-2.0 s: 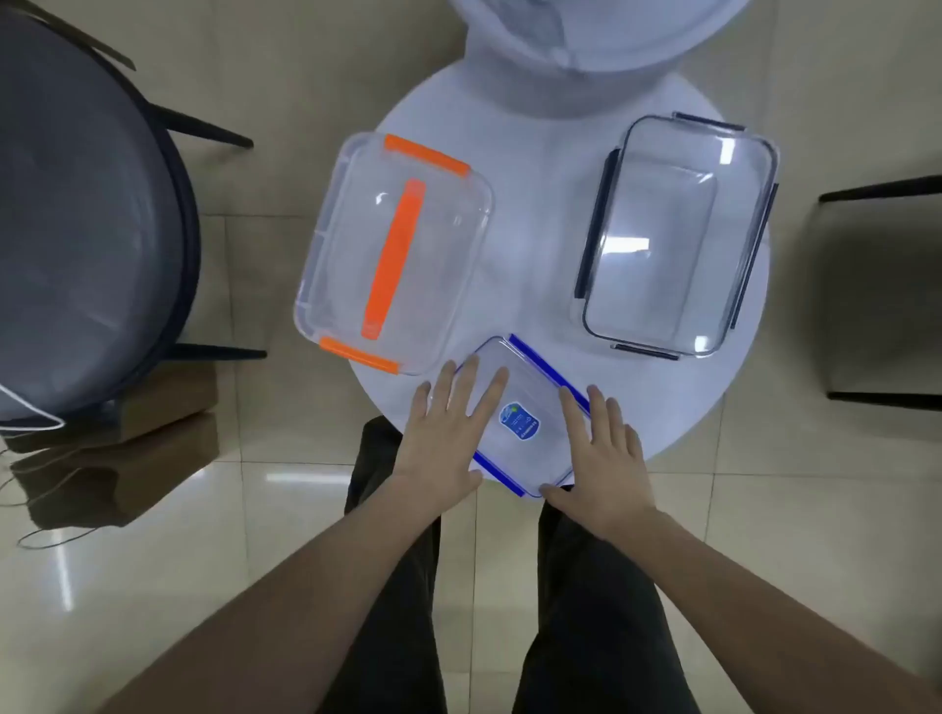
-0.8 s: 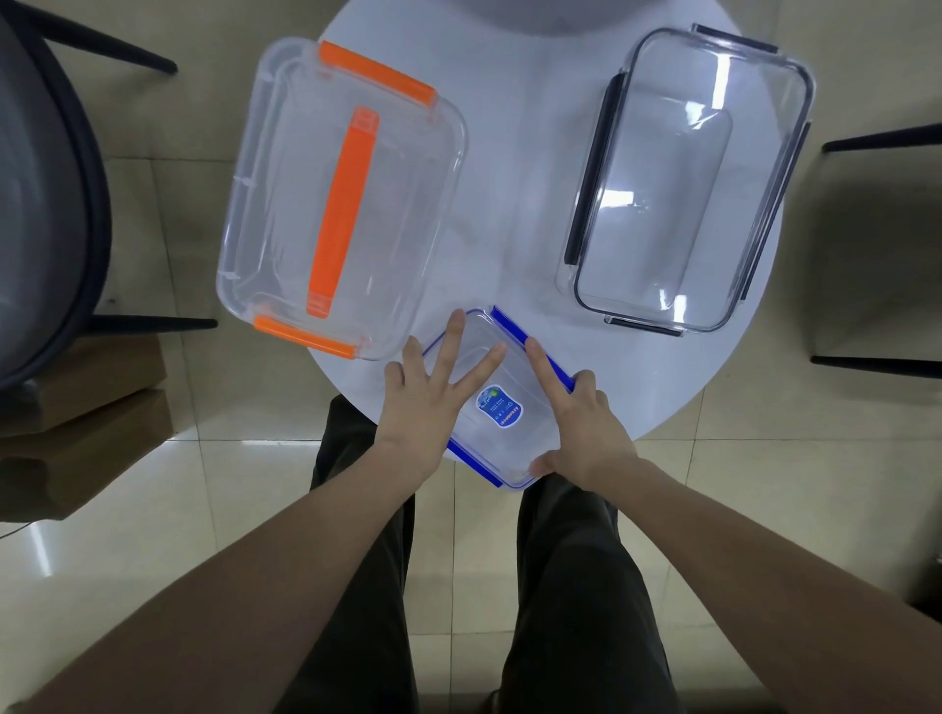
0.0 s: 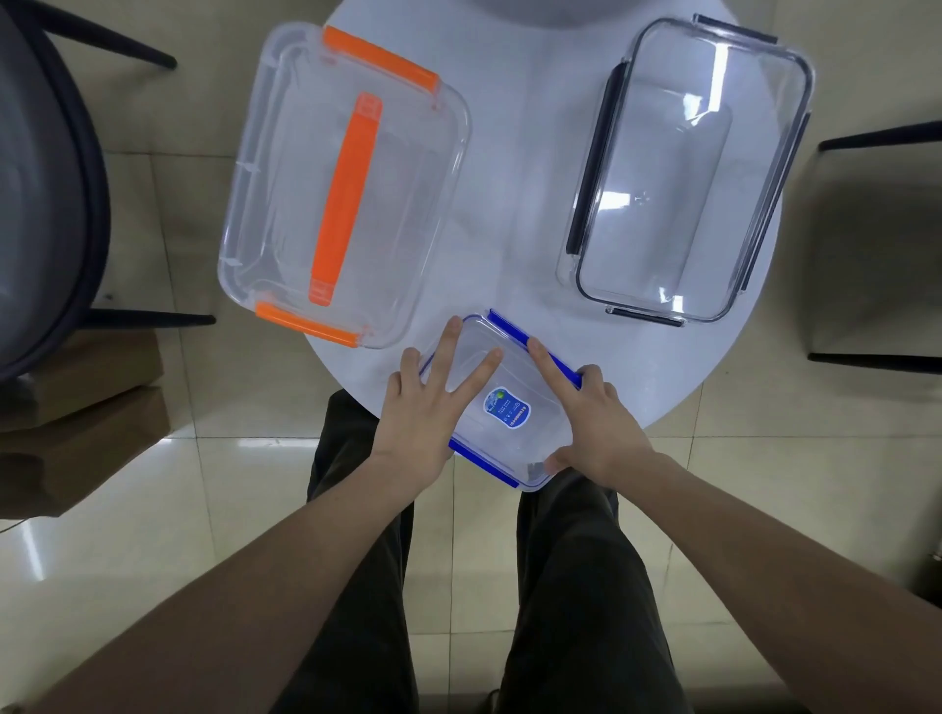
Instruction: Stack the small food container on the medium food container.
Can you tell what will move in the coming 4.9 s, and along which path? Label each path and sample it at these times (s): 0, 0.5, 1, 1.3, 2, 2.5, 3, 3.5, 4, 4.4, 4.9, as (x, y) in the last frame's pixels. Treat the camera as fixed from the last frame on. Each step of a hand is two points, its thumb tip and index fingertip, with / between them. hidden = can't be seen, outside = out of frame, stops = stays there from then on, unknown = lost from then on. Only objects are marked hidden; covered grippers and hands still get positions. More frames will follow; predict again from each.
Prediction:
clear food container with blue latches: (506, 403) (518, 424) (553, 395) (529, 328) (414, 274) (348, 199) (311, 173) (301, 165) (300, 156) (310, 167) (305, 172)
left hand: (459, 432)/(484, 343) (480, 461)/(478, 363) (523, 452)/(478, 327) (513, 393)/(437, 255) (407, 350)/(283, 194) (319, 297)/(148, 133) (238, 220)/(150, 104) (155, 181)/(148, 136) (162, 141)/(161, 84) (215, 146)/(190, 90) (340, 233)/(257, 118)
right hand: (537, 461)/(539, 341) (567, 483)/(544, 343) (644, 473)/(566, 266) (644, 417)/(539, 157) (538, 368)/(399, 93) (429, 347)/(398, 19) (320, 341)/(427, 96) (312, 320)/(416, 141) (312, 313)/(391, 175) (321, 323)/(394, 195) (364, 143)/(365, 12)

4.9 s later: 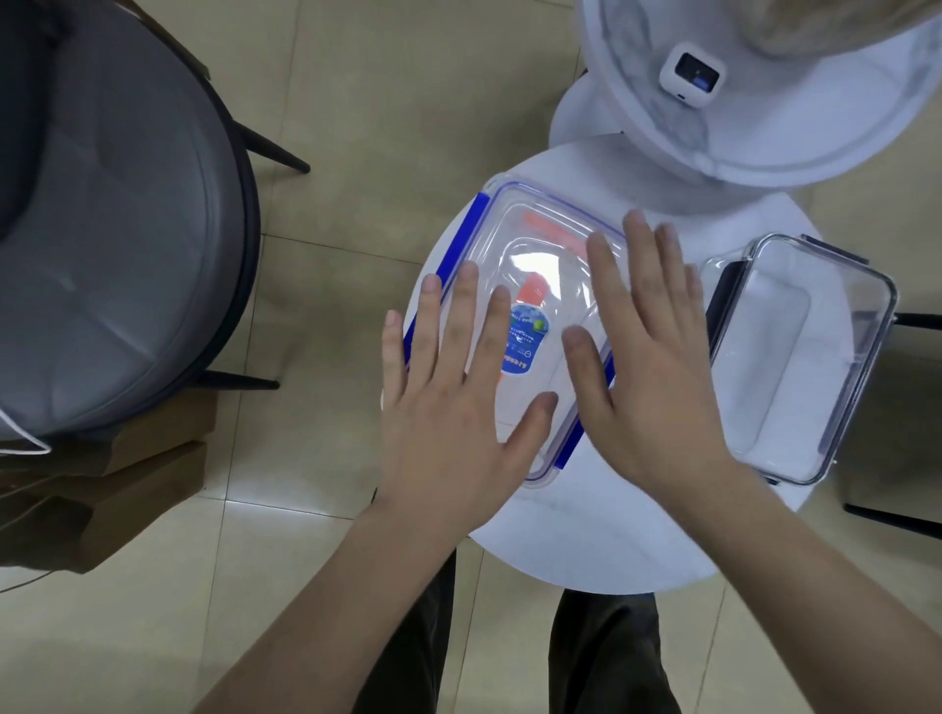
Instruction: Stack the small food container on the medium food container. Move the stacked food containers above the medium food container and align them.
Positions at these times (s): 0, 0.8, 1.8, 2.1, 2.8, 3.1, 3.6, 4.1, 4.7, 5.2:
clear food container with blue latches: (518, 331) (545, 331) (549, 333) (549, 333) (550, 325) (550, 326) (557, 317) (564, 313) (585, 323) (638, 320)
clear food container with orange handle and latches: (511, 339) (511, 339) (511, 339) (511, 339) (532, 333) (532, 333) (537, 329) (543, 328) (564, 334) (609, 330)
left hand: (538, 384)/(490, 286) (567, 372)/(516, 287) (519, 377)/(485, 309) (384, 401)/(381, 375) (452, 417)/(428, 389) (468, 419)/(435, 386) (476, 417)/(440, 379) (481, 422)/(444, 384) (499, 428)/(460, 388) (537, 434)/(495, 385)
right hand: (584, 323)/(609, 235) (586, 297)/(593, 221) (610, 316)/(649, 238) (659, 442)/(698, 394) (528, 465)/(553, 435) (530, 455)/(560, 429) (538, 447)/(565, 423) (548, 452)/(573, 423) (561, 460)/(587, 429) (600, 470)/(623, 435)

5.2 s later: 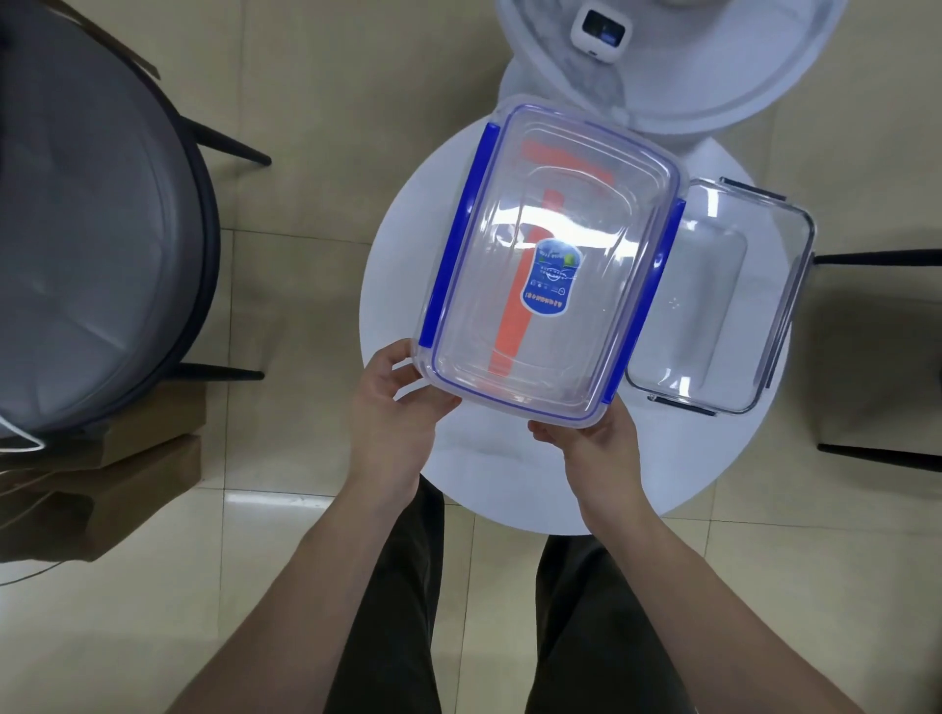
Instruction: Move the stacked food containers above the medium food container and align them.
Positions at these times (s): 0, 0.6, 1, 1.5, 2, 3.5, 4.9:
clear food container with blue latches: (551, 265) (724, 262) (779, 271) (869, 243) outside outside (941, 278)
clear food container with orange handle and latches: (528, 278) (671, 273) (721, 284) (779, 260) (857, 278) (833, 292) (814, 293)
left hand: (469, 378)/(432, 339) (596, 382)/(556, 333) (646, 393)/(595, 337) (708, 383)/(653, 329) (822, 385)/(759, 343) (766, 395)/(745, 394) (632, 391)/(620, 386)
right hand: (535, 409)/(555, 376) (668, 427)/(678, 387) (713, 424)/(730, 389) (788, 416)/(806, 376) (860, 422)/(876, 384) (869, 436)/(883, 415) (668, 460)/(659, 441)

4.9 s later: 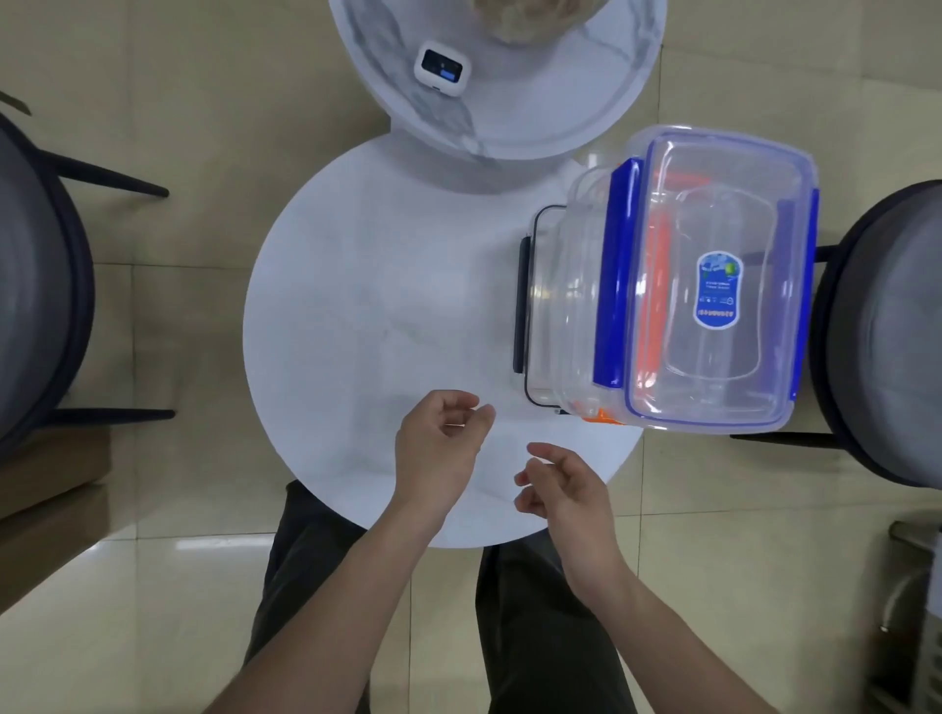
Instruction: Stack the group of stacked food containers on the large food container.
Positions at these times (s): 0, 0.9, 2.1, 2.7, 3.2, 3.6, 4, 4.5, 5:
clear food container with blue latches: (706, 283) (706, 283) (711, 283) (718, 267) (718, 265) (731, 247) (750, 211) (770, 194) (786, 183)
clear food container with orange handle and latches: (648, 297) (648, 297) (644, 305) (641, 293) (641, 291) (651, 277) (668, 248) (683, 232) (693, 224)
clear food container with black latches: (592, 309) (592, 309) (588, 315) (588, 306) (588, 304) (598, 293) (607, 269) (619, 258) (626, 252)
left hand: (490, 402)/(481, 398) (486, 305)/(474, 300) (537, 246)/(515, 251) (534, 251)/(506, 253) (531, 250)/(514, 246) (534, 252)/(513, 244) (537, 252)/(515, 241) (551, 244)/(525, 238) (561, 242)/(534, 235)
right hand: (533, 465)/(526, 448) (504, 368)/(493, 378) (526, 348)/(504, 358) (542, 350)/(525, 360) (540, 352)/(530, 354) (556, 348)/(546, 352) (583, 338)/(577, 340) (602, 327)/(593, 331) (612, 322)/(603, 325)

